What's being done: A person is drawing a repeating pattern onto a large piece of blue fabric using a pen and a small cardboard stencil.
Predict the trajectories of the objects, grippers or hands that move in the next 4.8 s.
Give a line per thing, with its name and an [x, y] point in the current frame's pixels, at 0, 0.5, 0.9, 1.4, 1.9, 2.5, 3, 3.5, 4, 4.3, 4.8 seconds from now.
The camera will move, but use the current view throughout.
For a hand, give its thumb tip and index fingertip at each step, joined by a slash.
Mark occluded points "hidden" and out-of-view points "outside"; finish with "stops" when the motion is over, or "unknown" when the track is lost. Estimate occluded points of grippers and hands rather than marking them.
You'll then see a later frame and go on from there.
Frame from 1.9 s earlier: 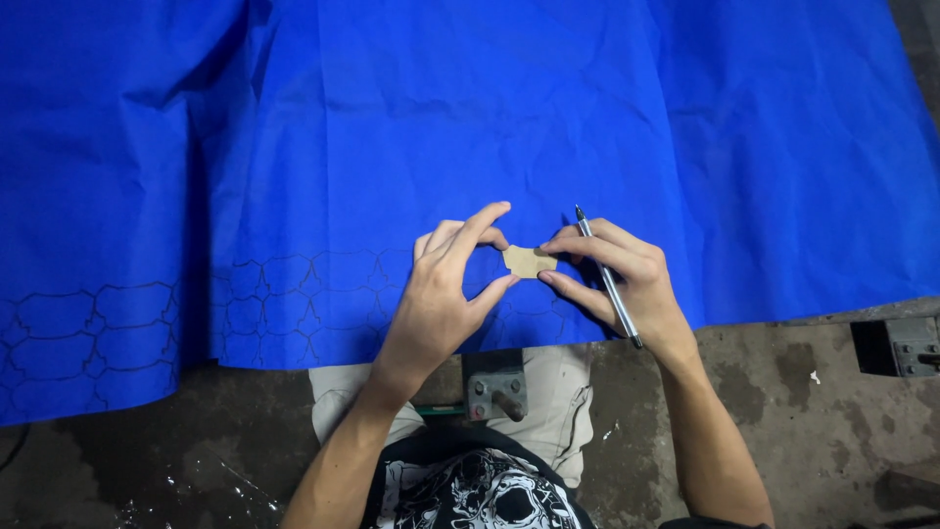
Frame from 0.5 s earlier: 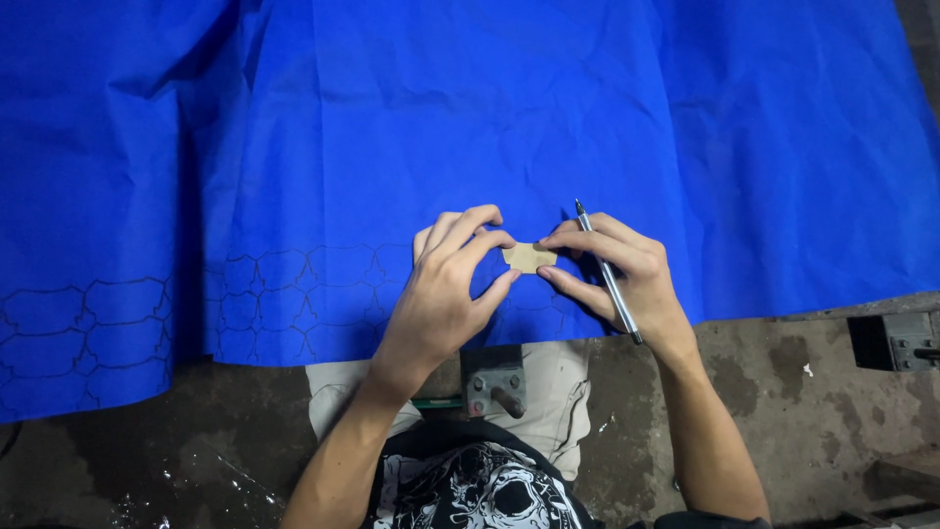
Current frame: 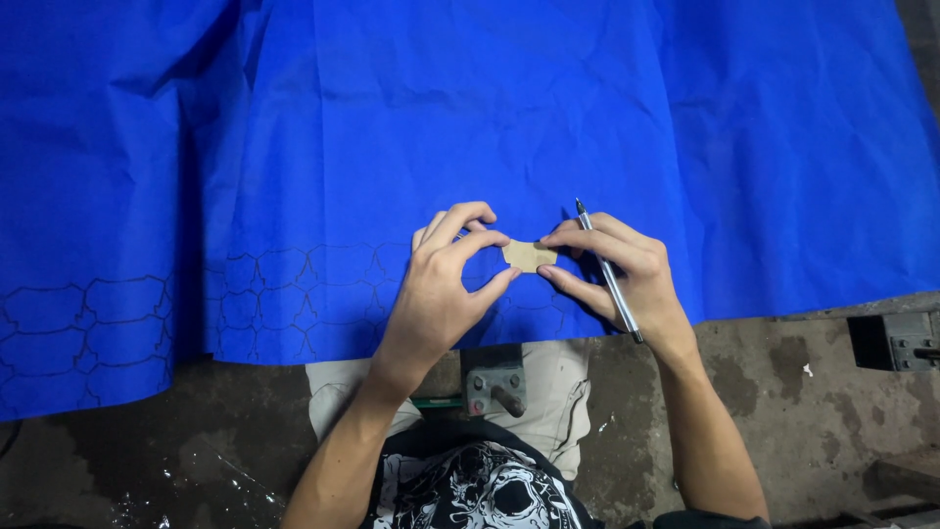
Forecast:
clear ballpoint pen with black ends: [608, 270] [609, 270] [610, 269] [611, 268] [609, 268] [608, 267] [608, 267] [607, 268] [607, 269] [698, 272] [664, 270]
left hand: [517, 270]/[509, 249] [513, 259]/[509, 251] [518, 261]/[508, 251] [516, 254]/[509, 251] [491, 216]/[510, 215] [514, 242]/[511, 242] [506, 229]/[510, 236] [504, 220]/[508, 226] [535, 263]/[534, 270] [534, 267]/[524, 276] [532, 262]/[534, 267]
right hand: [541, 265]/[543, 242] [542, 267]/[547, 243] [542, 266]/[547, 240] [542, 266]/[546, 240] [541, 267]/[547, 241] [542, 265]/[547, 241] [541, 265]/[546, 241] [539, 266]/[546, 242] [542, 267]/[547, 241] [667, 206]/[625, 173] [618, 217]/[593, 212]

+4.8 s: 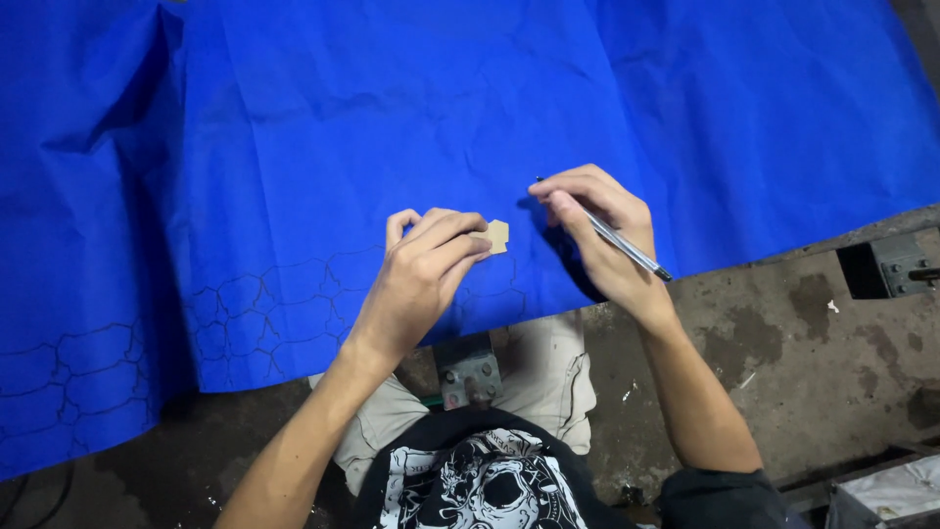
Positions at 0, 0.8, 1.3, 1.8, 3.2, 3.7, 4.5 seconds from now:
clear ballpoint pen with black ends: [613, 235] [569, 252] stops
left hand: [484, 248]/[488, 253] [473, 243]/[488, 250] [475, 240]/[487, 233] stops
right hand: [557, 189]/[534, 188] [504, 240]/[498, 225] stops

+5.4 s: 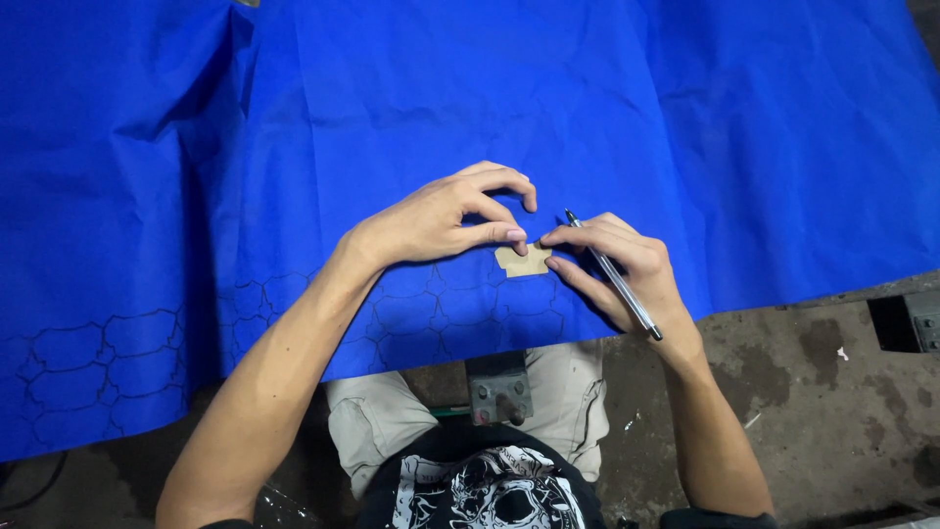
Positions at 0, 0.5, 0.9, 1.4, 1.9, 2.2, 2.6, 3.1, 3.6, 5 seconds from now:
clear ballpoint pen with black ends: [613, 275] [612, 272] [687, 262] [636, 255] stops
left hand: [522, 235]/[517, 257] [521, 262]/[521, 255] [524, 260]/[526, 257] [527, 262]/[540, 268] stops
right hand: [548, 261]/[544, 238] [549, 259]/[545, 236] [652, 211]/[591, 205] [563, 269]/[572, 255] [560, 261]/[574, 259] [558, 263]/[575, 265] [556, 265]/[574, 269] [558, 262]/[575, 265] stops

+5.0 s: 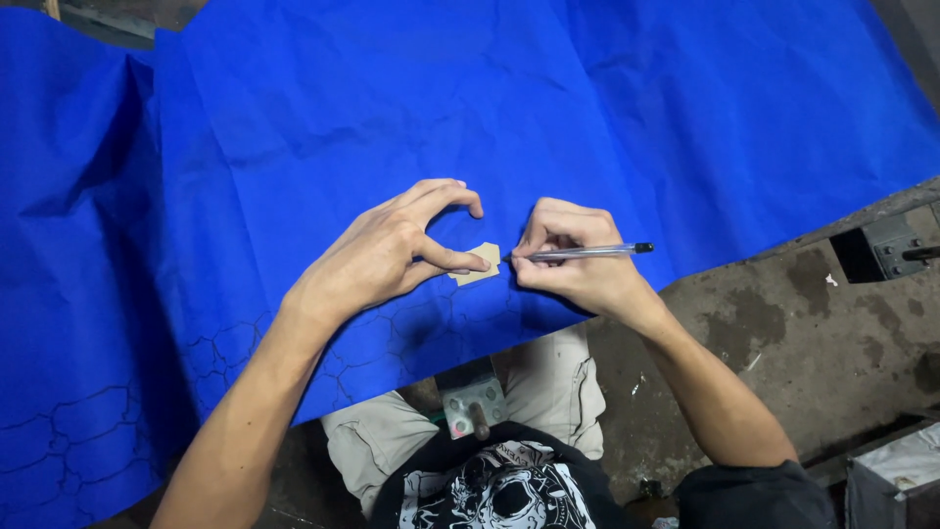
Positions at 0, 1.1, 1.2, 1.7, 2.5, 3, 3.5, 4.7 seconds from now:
clear ballpoint pen with black ends: [579, 253] [578, 252] [579, 257] [581, 256] [544, 251] [589, 234] [539, 252] [543, 254]
left hand: [472, 274]/[487, 275] [470, 275]/[485, 276] [470, 274]/[488, 275] [470, 275]/[488, 277] [473, 264]/[475, 261] [469, 265]/[477, 254] [470, 254]/[479, 254] [484, 255]/[476, 241]
right hand: [502, 260]/[524, 260] [504, 257]/[525, 260] [503, 254]/[525, 259] [500, 264]/[528, 269] [495, 258]/[494, 248] [550, 201]/[517, 191] [480, 270]/[477, 254] [476, 284]/[486, 271]

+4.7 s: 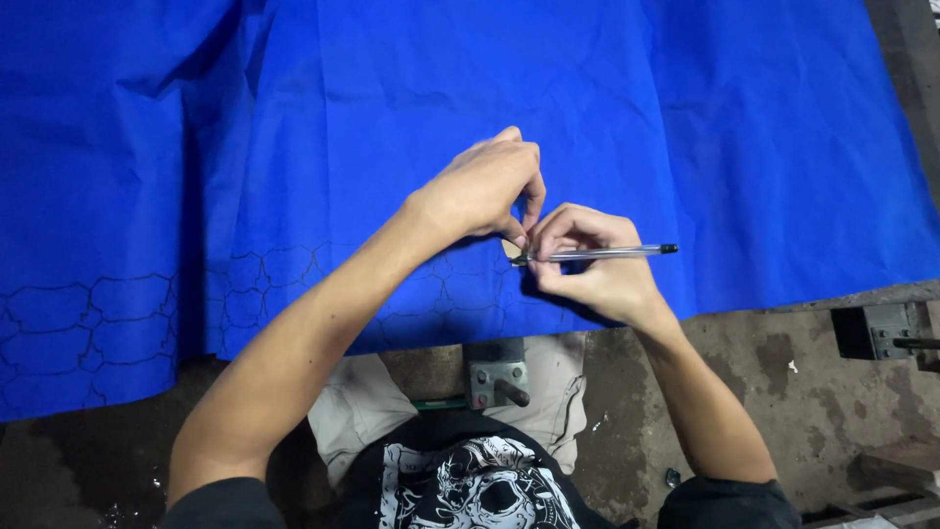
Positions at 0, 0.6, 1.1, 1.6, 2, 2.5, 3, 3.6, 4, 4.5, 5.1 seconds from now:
clear ballpoint pen with black ends: [596, 253] [587, 260] [587, 262] [589, 259] [587, 257] [587, 248] [574, 243] [556, 217] [555, 217] [561, 221] [563, 225]
right hand: [524, 266]/[538, 256] [510, 262]/[529, 263] [510, 262]/[536, 266] [510, 260]/[536, 266] [504, 262]/[537, 265] [506, 266]/[533, 263] [505, 266]/[512, 255] [510, 253]/[512, 248] stops

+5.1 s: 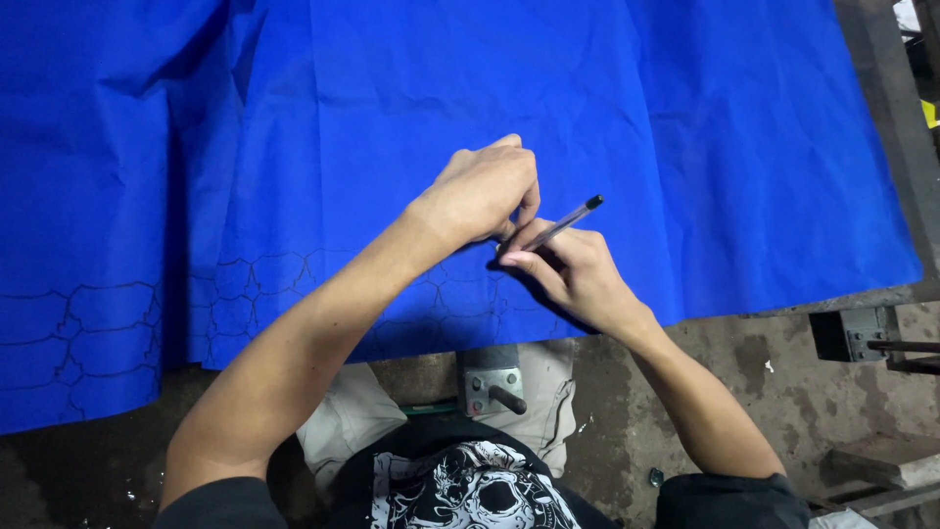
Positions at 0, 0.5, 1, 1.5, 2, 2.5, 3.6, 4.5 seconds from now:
clear ballpoint pen with black ends: [555, 228] [558, 232] [612, 267] [622, 263] [609, 197] [566, 191] [553, 189] [556, 189]
small cardboard stencil: [502, 248] [501, 247] [529, 252] [543, 249] [536, 254] stops
left hand: [513, 238]/[511, 232] [516, 241]/[514, 234] [537, 246]/[518, 230] [517, 275]/[534, 266] [538, 313]/[539, 260] [526, 316]/[531, 265] stops
right hand: [499, 256]/[504, 249] [500, 252]/[503, 248] [556, 249]/[559, 233] [563, 240]/[562, 225] [540, 225]/[537, 218] [513, 229]/[511, 230] [511, 237]/[509, 234] [517, 232]/[515, 232]

